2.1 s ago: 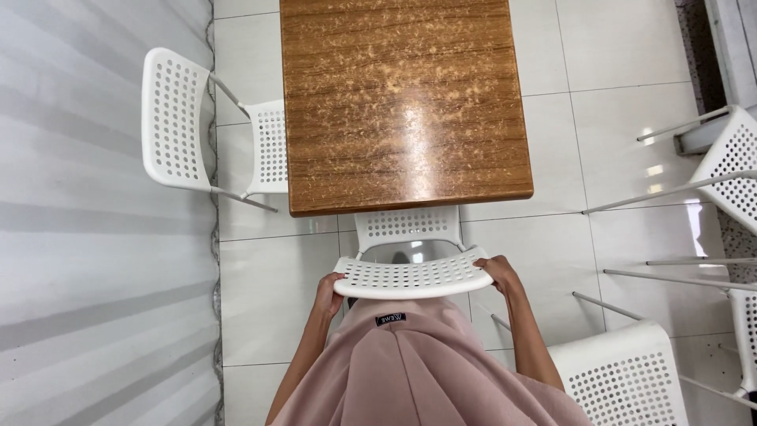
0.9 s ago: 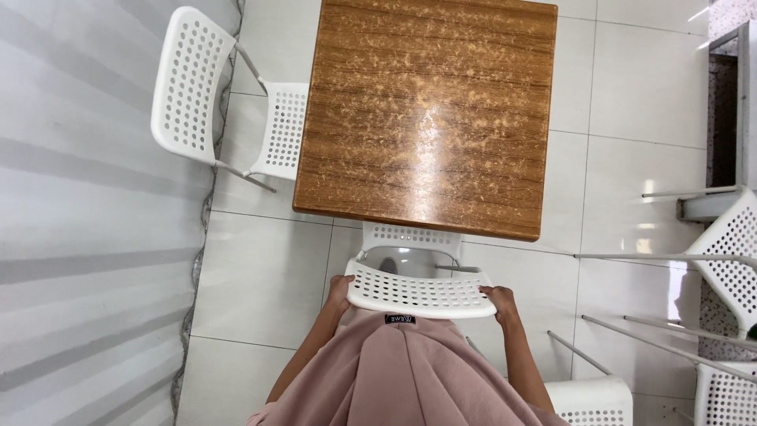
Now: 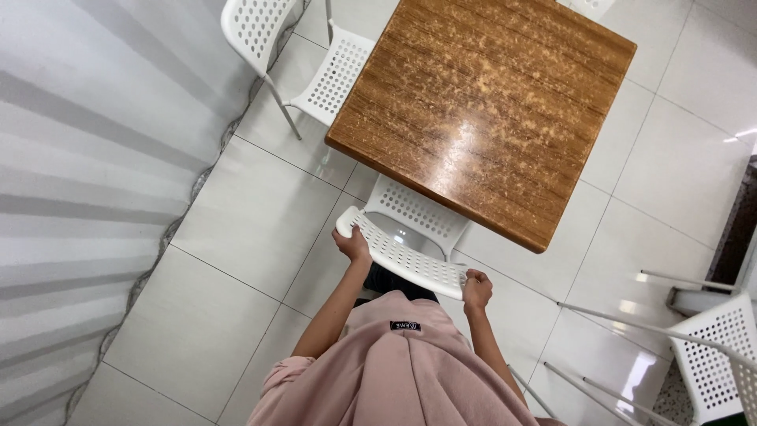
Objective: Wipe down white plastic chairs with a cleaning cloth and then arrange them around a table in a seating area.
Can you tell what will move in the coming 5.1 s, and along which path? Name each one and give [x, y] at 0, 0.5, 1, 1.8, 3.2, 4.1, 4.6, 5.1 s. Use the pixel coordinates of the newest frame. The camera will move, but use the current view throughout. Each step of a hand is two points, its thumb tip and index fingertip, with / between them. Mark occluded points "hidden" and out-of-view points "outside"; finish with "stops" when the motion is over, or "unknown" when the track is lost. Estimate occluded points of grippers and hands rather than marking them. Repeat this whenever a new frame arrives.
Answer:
left hand: [358, 224]/[343, 224] [362, 224]/[347, 224] [391, 249]/[371, 248] [390, 251]/[374, 249] [373, 242]/[361, 233] [355, 252]/[362, 259] [388, 418]/[389, 423] outside
right hand: [469, 272]/[469, 270] [469, 273]/[467, 271] [444, 288]/[442, 275] [454, 301]/[445, 280] [469, 278]/[473, 283] [456, 270]/[461, 258] [425, 279]/[423, 262] [427, 278]/[424, 263]

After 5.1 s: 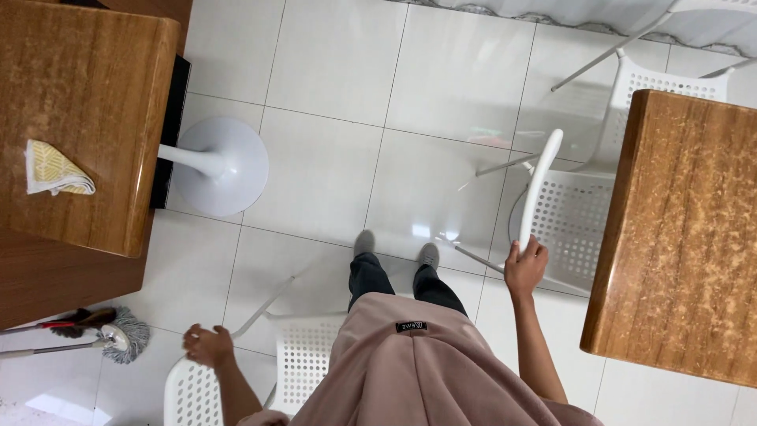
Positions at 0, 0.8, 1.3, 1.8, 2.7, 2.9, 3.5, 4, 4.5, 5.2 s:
white perforated plastic chair: [554, 219] [538, 220] [548, 212] [563, 185] hidden hidden hidden hidden hidden hidden
white perforated plastic chair: [266, 373] [206, 343] [239, 258] [290, 155] [303, 95] [312, 56] outside outside outside outside
left hand: [217, 325]/[197, 327] [219, 337]/[205, 336] [262, 252]/[251, 247] [327, 182]/[320, 170] [304, 168]/[278, 173] [334, 127]/[304, 128] outside outside [374, 55]/[373, 59] [232, 74]/[234, 78]
right hand: [517, 243]/[530, 236] [523, 241]/[536, 240] [539, 225]/[532, 241] [561, 137]/[551, 150] outside outside outside outside outside outside

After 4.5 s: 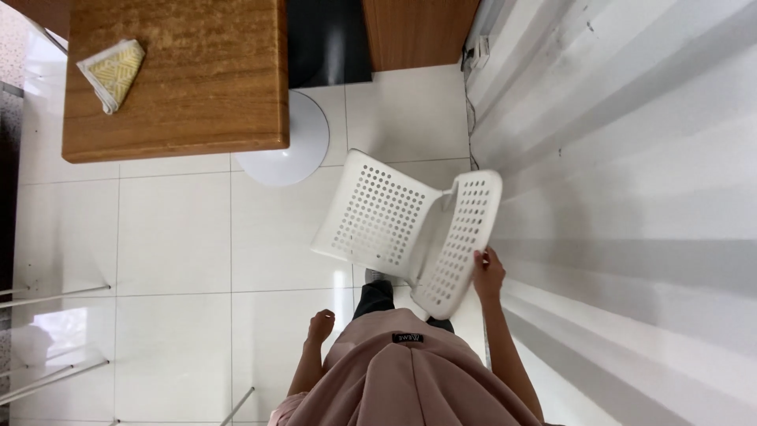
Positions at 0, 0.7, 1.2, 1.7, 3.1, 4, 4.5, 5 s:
white perforated plastic chair: [408, 231] [405, 209] [403, 140] [397, 92] [380, 31] [381, 28] [379, 26] [371, 20]
left hand: [338, 312]/[339, 309] [256, 198]/[260, 195] [227, 139]/[224, 158] [242, 126]/[239, 153] [242, 134]/[239, 156] [241, 133]/[237, 154] stops
right hand: [475, 250]/[484, 245] [490, 216]/[495, 213] [482, 126]/[486, 130] [470, 71]/[477, 84] outside/[454, 6] outside [439, 11]/outside [424, 25]/[432, 5]

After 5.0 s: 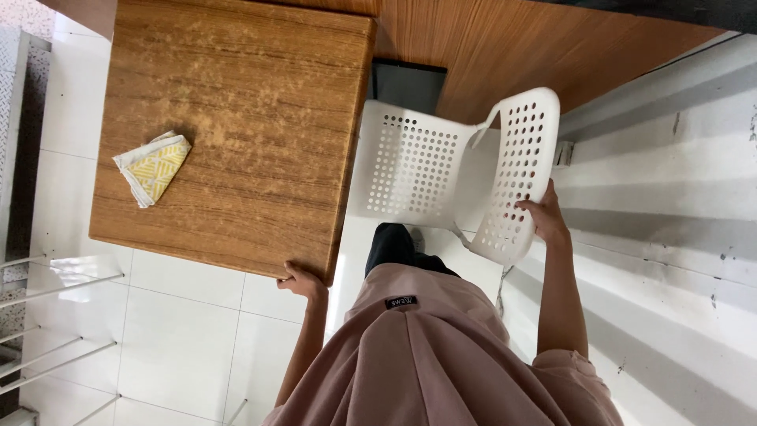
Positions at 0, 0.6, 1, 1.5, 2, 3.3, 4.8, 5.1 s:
white perforated plastic chair: [455, 173] [447, 175] [445, 176] [445, 182] [444, 189] [449, 189] [460, 175] [443, 172]
left hand: [286, 258]/[278, 272] [288, 256]/[277, 273] [289, 254]/[280, 270] [289, 255]/[281, 271] [290, 258]/[281, 271] [335, 331]/[328, 334] [472, 239]/[472, 253] [468, 247]/[457, 245]
right hand: [515, 206]/[532, 185] [507, 202]/[520, 189] [504, 210]/[533, 184] [500, 225]/[513, 214] [499, 233]/[515, 223] [505, 234]/[535, 219] [520, 165]/[525, 146] [492, 162]/[495, 141]

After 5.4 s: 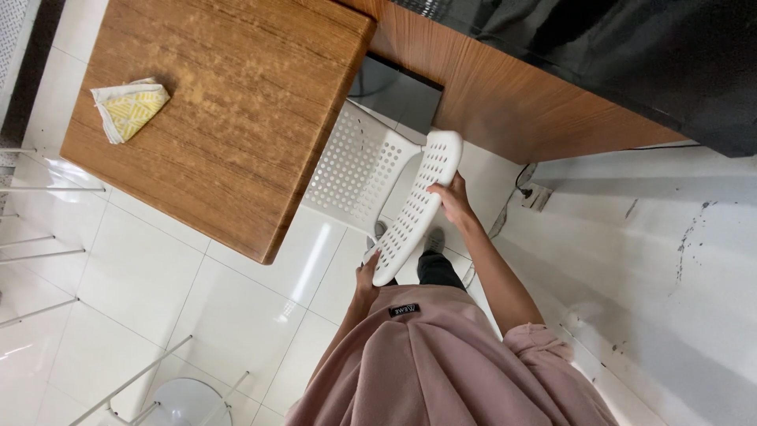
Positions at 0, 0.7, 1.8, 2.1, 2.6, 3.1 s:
white perforated plastic chair: [381, 187] [388, 188] [382, 190] [380, 187] [380, 191] [368, 195]
left hand: [380, 247]/[374, 260] [393, 246]/[384, 261] [425, 256]/[409, 232] [426, 253]/[406, 232] [427, 255]/[407, 233] [417, 248]/[400, 225]
right hand: [425, 189]/[435, 171] [435, 196]/[445, 193] [428, 209]/[431, 211] [431, 208]/[432, 209] [429, 210]/[430, 209] [437, 282]/[439, 280]

